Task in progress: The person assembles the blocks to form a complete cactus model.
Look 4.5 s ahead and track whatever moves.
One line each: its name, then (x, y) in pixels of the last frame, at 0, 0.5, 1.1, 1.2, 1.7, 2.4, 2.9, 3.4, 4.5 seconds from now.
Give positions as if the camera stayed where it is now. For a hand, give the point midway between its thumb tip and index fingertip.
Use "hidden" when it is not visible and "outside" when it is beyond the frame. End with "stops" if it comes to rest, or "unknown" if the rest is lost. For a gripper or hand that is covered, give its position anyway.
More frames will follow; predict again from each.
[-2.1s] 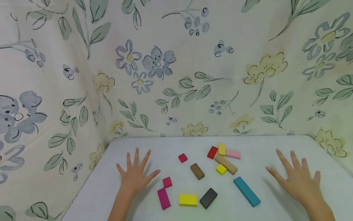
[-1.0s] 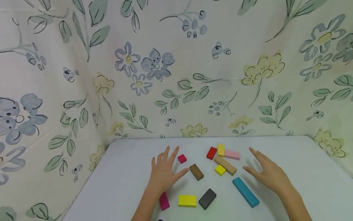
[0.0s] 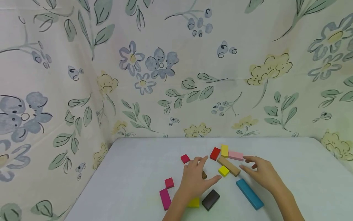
long blue block: (250, 194) (250, 194) (250, 194) (250, 194) (250, 194) (249, 195) (242, 192) (242, 191) (231, 197)
long light wooden block: (229, 166) (229, 166) (229, 166) (229, 166) (229, 166) (232, 166) (235, 168) stops
left hand: (215, 168) (227, 178) (237, 185) (239, 185) (244, 187) (241, 189) (240, 188) (244, 193) (235, 199)
right hand: (242, 163) (237, 166) (234, 170) (234, 170) (235, 170) (240, 169) (241, 169) (237, 168) (237, 170)

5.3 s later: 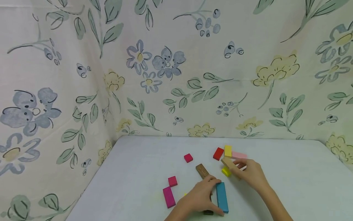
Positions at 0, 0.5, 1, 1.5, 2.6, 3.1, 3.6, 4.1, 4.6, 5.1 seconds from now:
long blue block: (222, 197) (216, 197) (212, 198) (213, 198) (213, 198) (213, 198) (212, 198) (213, 198) (213, 201) (213, 204)
long light wooden block: (232, 167) (223, 166) (217, 166) (212, 168) (212, 171) (211, 171) (210, 171) (210, 172) (210, 174) (210, 176)
dark gray-brown block: (209, 207) (205, 205) (201, 205) stops
left hand: (225, 197) (219, 198) (214, 199) (215, 198) (212, 197) (212, 197) (211, 197) (210, 198) (210, 201) (210, 204)
right hand: (232, 167) (224, 167) (219, 167) (214, 169) (215, 170) (213, 169) (211, 169) (211, 170) (211, 172) (211, 174)

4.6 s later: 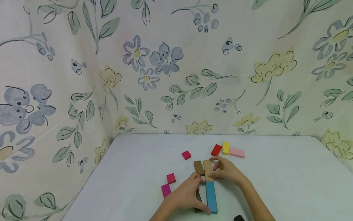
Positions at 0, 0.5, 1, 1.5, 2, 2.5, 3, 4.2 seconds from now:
long blue block: (211, 197) (211, 200) (212, 201) (211, 202) (212, 202) (212, 202) (213, 205) (213, 207)
long light wooden block: (208, 171) (209, 173) (209, 174) (209, 174) (209, 174) (209, 174) (209, 176) (210, 178)
right hand: (209, 169) (209, 171) (209, 172) (210, 172) (210, 172) (210, 173) (210, 174) (211, 177)

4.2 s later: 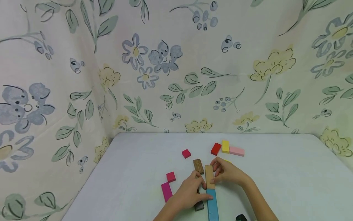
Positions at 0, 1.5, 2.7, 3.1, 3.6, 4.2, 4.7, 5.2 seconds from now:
small yellow cube: (228, 162) (228, 162) (228, 162) (226, 164) (224, 165) (219, 164) (215, 163) (210, 161)
right hand: (211, 175) (210, 175) (225, 163) (226, 166) (225, 165) (221, 165) (218, 164) (213, 163)

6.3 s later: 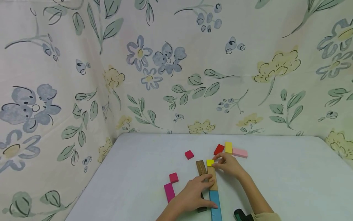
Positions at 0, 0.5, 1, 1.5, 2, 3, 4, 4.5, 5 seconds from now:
light pink block: (240, 153) (240, 153) (240, 153) (240, 153) (239, 152) (239, 156) (228, 163) (226, 168) (224, 171)
right hand: (213, 165) (214, 164) (229, 155) (240, 150) (241, 153) (241, 156) (230, 164) (227, 168) (225, 171)

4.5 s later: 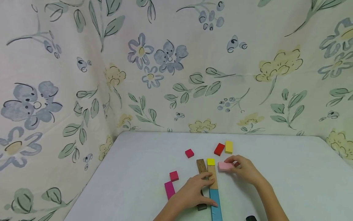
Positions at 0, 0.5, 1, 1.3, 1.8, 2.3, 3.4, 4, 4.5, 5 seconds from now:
short pale yellow block: (229, 147) (229, 147) (229, 147) (229, 147) (229, 147) (229, 147) (229, 147) (229, 149) (228, 153) (228, 157)
right hand: (227, 167) (225, 170) (223, 171) (223, 171) (223, 171) (228, 164) (231, 144) (229, 147) (228, 151) (228, 155)

